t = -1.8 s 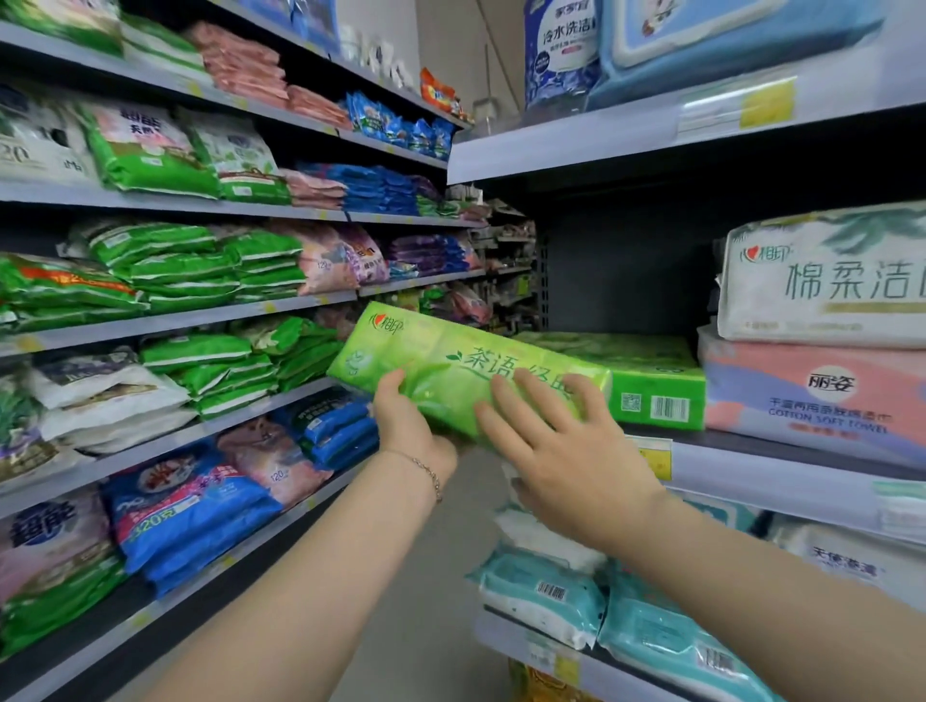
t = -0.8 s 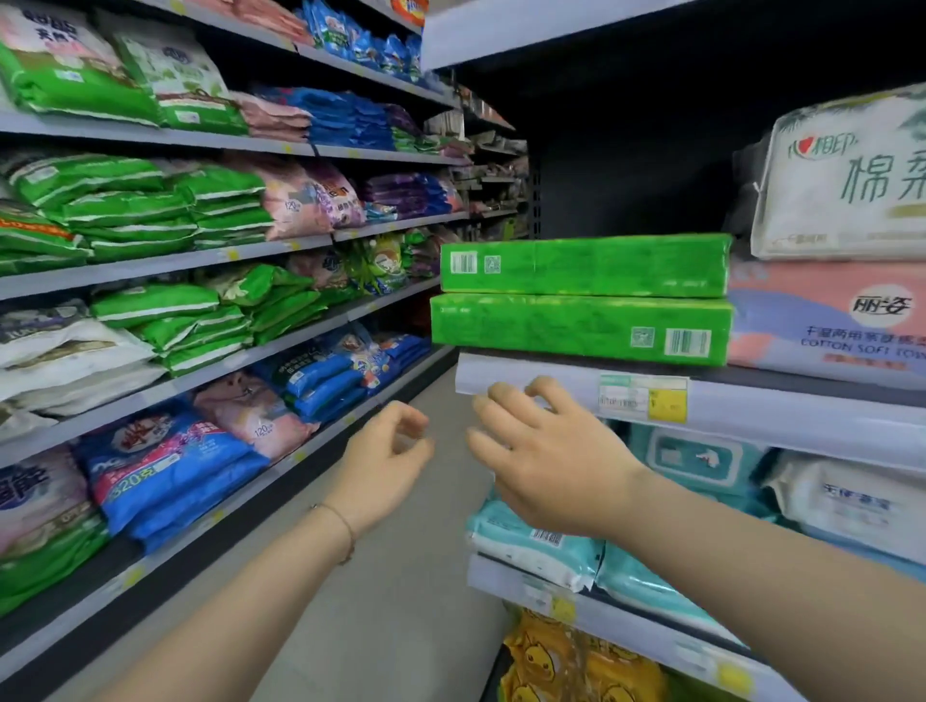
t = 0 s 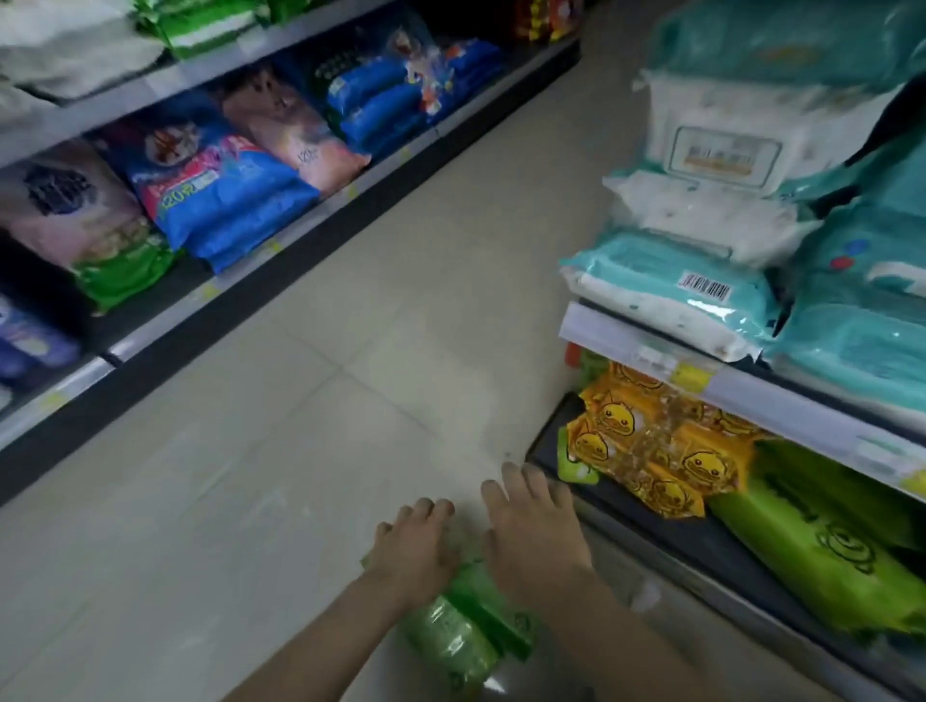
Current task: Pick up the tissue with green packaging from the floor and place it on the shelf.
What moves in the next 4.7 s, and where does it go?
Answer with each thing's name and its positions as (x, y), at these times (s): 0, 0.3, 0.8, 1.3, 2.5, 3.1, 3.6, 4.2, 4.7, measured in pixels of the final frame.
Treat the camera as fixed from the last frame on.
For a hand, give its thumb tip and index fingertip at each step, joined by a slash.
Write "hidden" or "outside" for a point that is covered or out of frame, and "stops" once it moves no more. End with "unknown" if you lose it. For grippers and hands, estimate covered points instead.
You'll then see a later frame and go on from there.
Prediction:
green tissue pack: (446, 637) (446, 637) (426, 589) (425, 581) (430, 413) outside outside outside outside
left hand: (458, 546)/(452, 504) (447, 625)/(431, 591) (474, 650)/(451, 683) (463, 641)/(447, 666) (421, 426)/(499, 451) outside unknown
right hand: (492, 533)/(493, 494) (491, 537)/(490, 499) (487, 527)/(491, 499) (476, 515)/(483, 495) (506, 479)/(485, 411) unknown

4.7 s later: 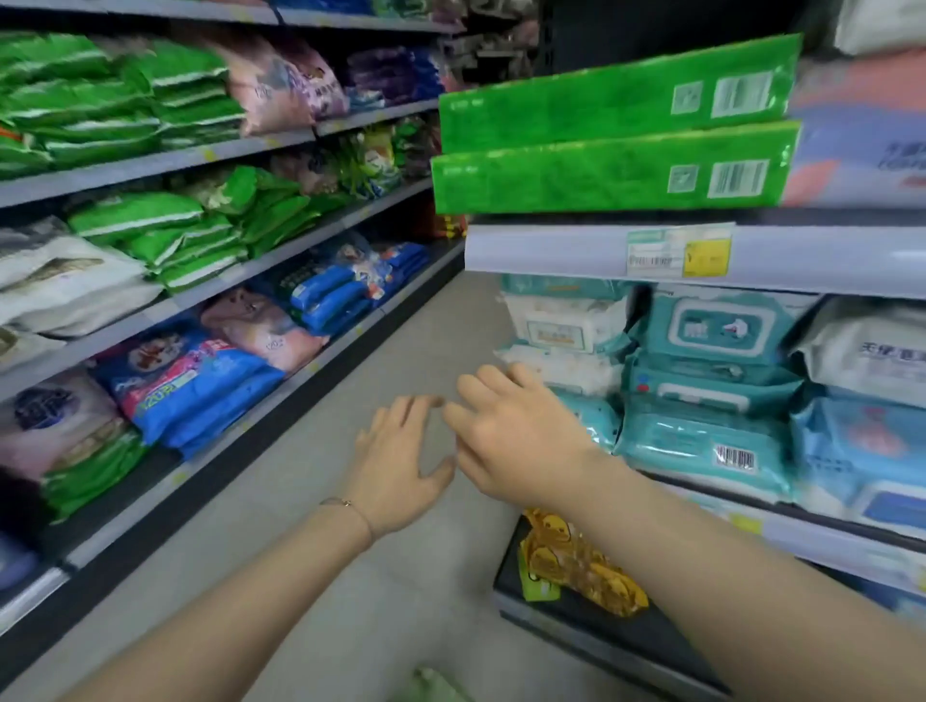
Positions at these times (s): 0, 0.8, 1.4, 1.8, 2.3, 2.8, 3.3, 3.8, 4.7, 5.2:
green tissue pack: (430, 688) outside outside outside outside (400, 607) (417, 474) (468, 228) (583, 104) (591, 111)
left hand: (457, 458)/(442, 408) outside outside outside outside (483, 664)/(461, 630) (434, 514)/(428, 487) (421, 255)/(409, 246) (650, 109)/(634, 41) (557, 136)/(525, 60)
right hand: (470, 457)/(473, 431) (492, 635)/(495, 618) (483, 635)/(491, 627) (473, 642)/(475, 629) (492, 645)/(494, 636) (471, 670)/(459, 578) (507, 575)/(484, 462) (596, 300)/(582, 190) (678, 87)/(697, 42) (700, 89)/(718, 53)

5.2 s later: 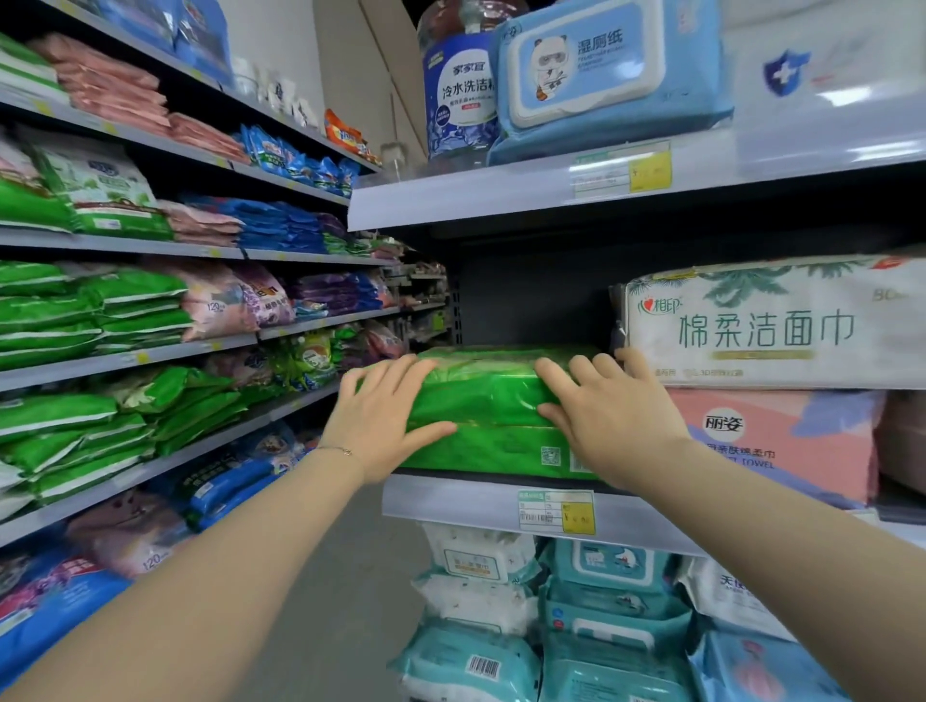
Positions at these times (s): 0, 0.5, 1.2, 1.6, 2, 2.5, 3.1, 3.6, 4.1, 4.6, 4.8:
green tissue pack: (485, 388) (476, 388) (452, 389) stops
white facial towel pack with leaf print: (767, 326) (767, 326) (819, 315) (819, 318) (811, 321) (775, 318) (759, 325) stops
pink and purple cotton towel pack: (760, 441) (760, 441) (751, 436) (769, 434) (773, 431) (751, 427) (739, 436) stops
left hand: (456, 420)/(434, 359) (372, 424)/(334, 353) (682, 482)/(737, 339) (714, 467)/(727, 352) (753, 457)/(675, 365) (739, 433)/(639, 347) outside outside outside (700, 462)/(626, 372) (715, 457)/(630, 362)
right hand: (551, 399)/(561, 372) (581, 429)/(572, 383) (775, 471)/(766, 353) (855, 471)/(795, 383) (793, 471)/(884, 375) (763, 457)/(865, 355) outside outside outside (715, 498)/(676, 441) (720, 478)/(684, 423)

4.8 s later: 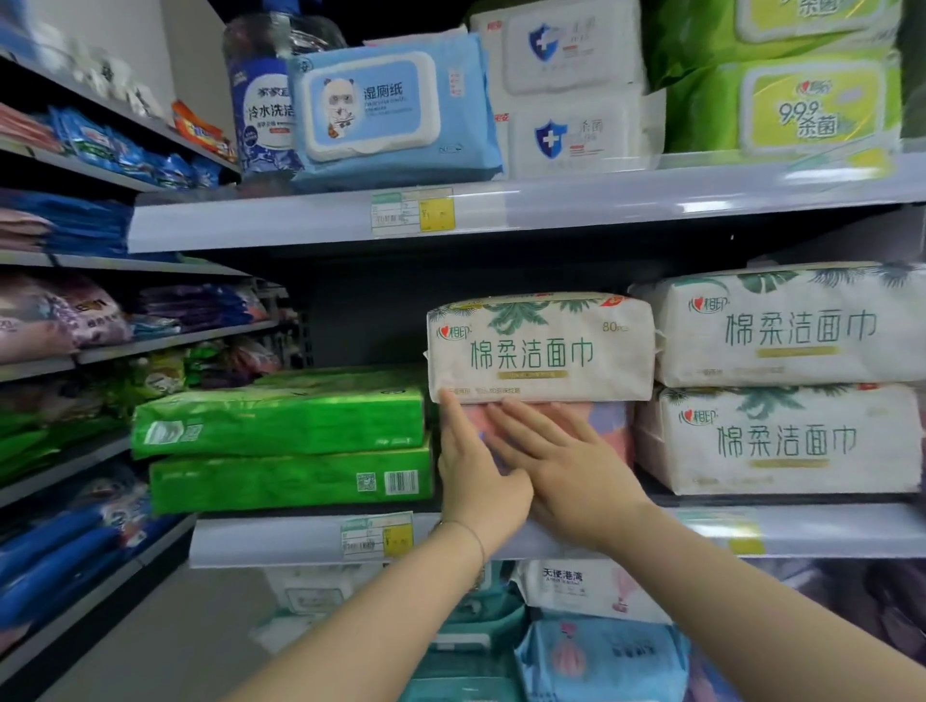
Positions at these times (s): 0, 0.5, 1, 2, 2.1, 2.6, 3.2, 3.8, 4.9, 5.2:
green tissue pack: (281, 418) (281, 418) (293, 416) (340, 416) (342, 416) (335, 421) (333, 417) (320, 418) hidden hidden
green tissue pack: (292, 481) (292, 481) (292, 481) (328, 478) (328, 477) (319, 480) (317, 478) (308, 483) hidden hidden
left hand: (513, 468)/(444, 385) (516, 436)/(453, 373) (440, 410)/(418, 360) (216, 414)/(181, 417) (223, 413)/(189, 419) (170, 420)/(174, 452) (230, 464)/(252, 405) (312, 512)/(336, 462) outside outside
right hand: (520, 486)/(496, 437) (534, 463)/(494, 396) (482, 465)/(475, 409) (385, 474)/(395, 400) (388, 473)/(398, 401) (393, 475)/(396, 399) (375, 502)/(377, 396) (412, 498)/(399, 456) outside outside

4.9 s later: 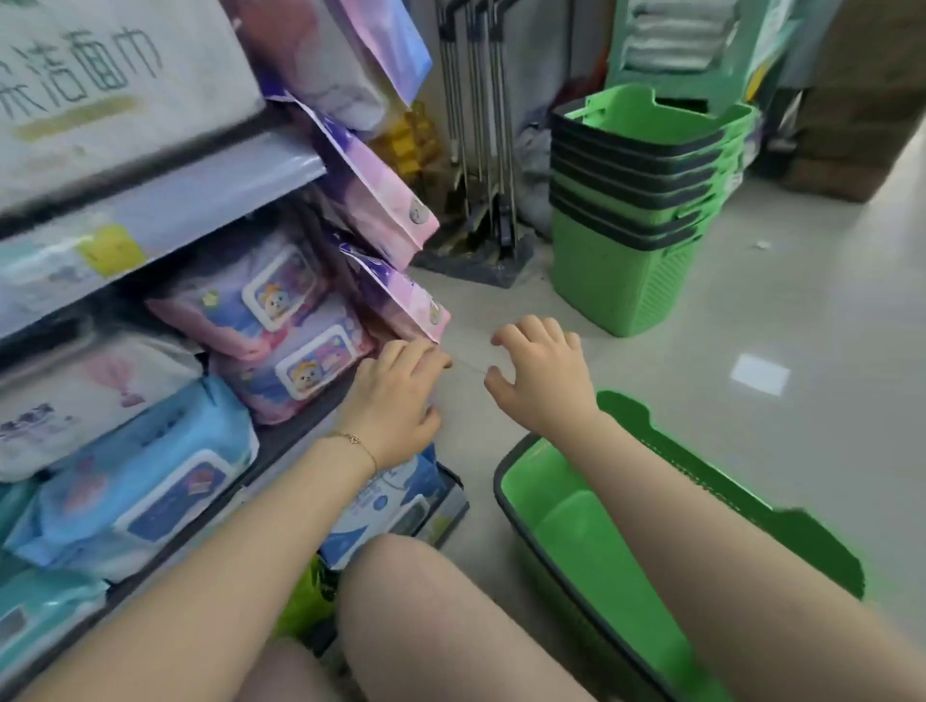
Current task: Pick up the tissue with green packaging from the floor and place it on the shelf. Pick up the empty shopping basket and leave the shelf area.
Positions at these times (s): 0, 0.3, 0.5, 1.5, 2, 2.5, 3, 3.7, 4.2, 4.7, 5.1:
green shopping basket with black handle: (658, 557) (658, 557) (667, 534) (640, 485) (659, 449) (720, 386) outside outside outside outside outside
left hand: (432, 414)/(441, 370) (497, 457)/(507, 417) (501, 500)/(531, 469) (496, 464)/(511, 469) (541, 417)/(546, 415) (627, 287)/(621, 289) outside/(920, 23) outside outside outside outside
right hand: (494, 374)/(503, 352) (542, 439)/(551, 416) (521, 515)/(534, 481) (568, 536)/(567, 524) (641, 546)/(640, 504) (831, 354)/(784, 334) outside outside outside outside outside

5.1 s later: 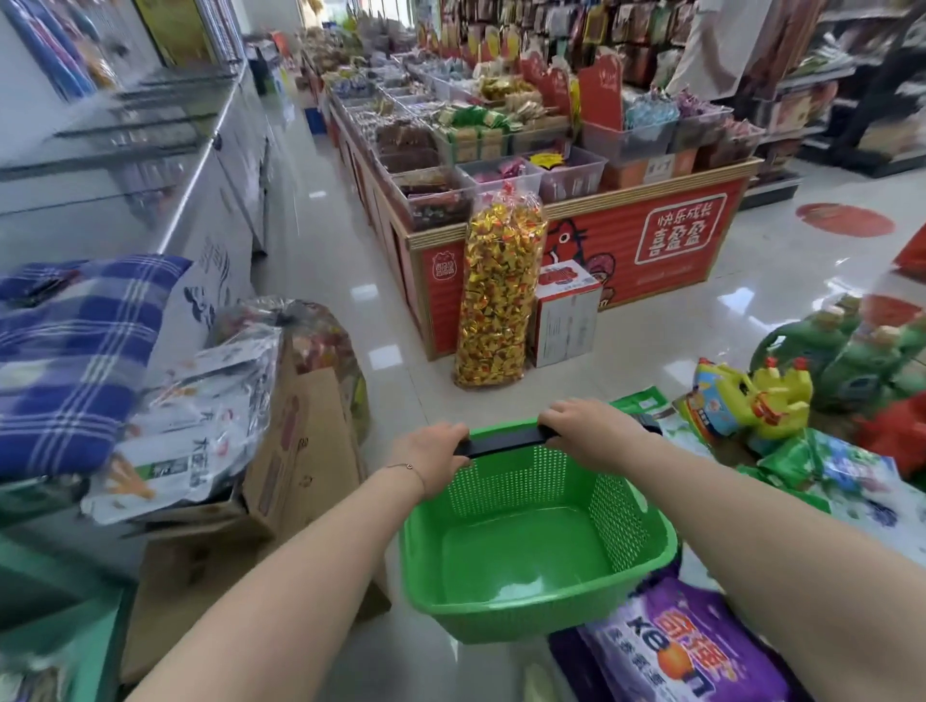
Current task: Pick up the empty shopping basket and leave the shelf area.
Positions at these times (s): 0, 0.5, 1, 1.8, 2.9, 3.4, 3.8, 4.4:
green shopping basket with black handle: (535, 533) (467, 333) (378, 241) (324, 181) (299, 145) (294, 138) (295, 138) (302, 167)
left hand: (473, 452)/(465, 441) (422, 293)/(417, 292) (336, 198)/(330, 198) (286, 153)/(282, 156) (277, 129)/(275, 131) (278, 131)/(276, 131) (283, 135)/(282, 135) (291, 166)/(290, 168)
right hand: (544, 436)/(543, 424) (469, 281)/(464, 275) (378, 189)/(372, 184) (315, 146)/(314, 147) (297, 125)/(296, 126) (294, 122)/(295, 123) (300, 131)/(301, 132) (308, 165)/(308, 166)

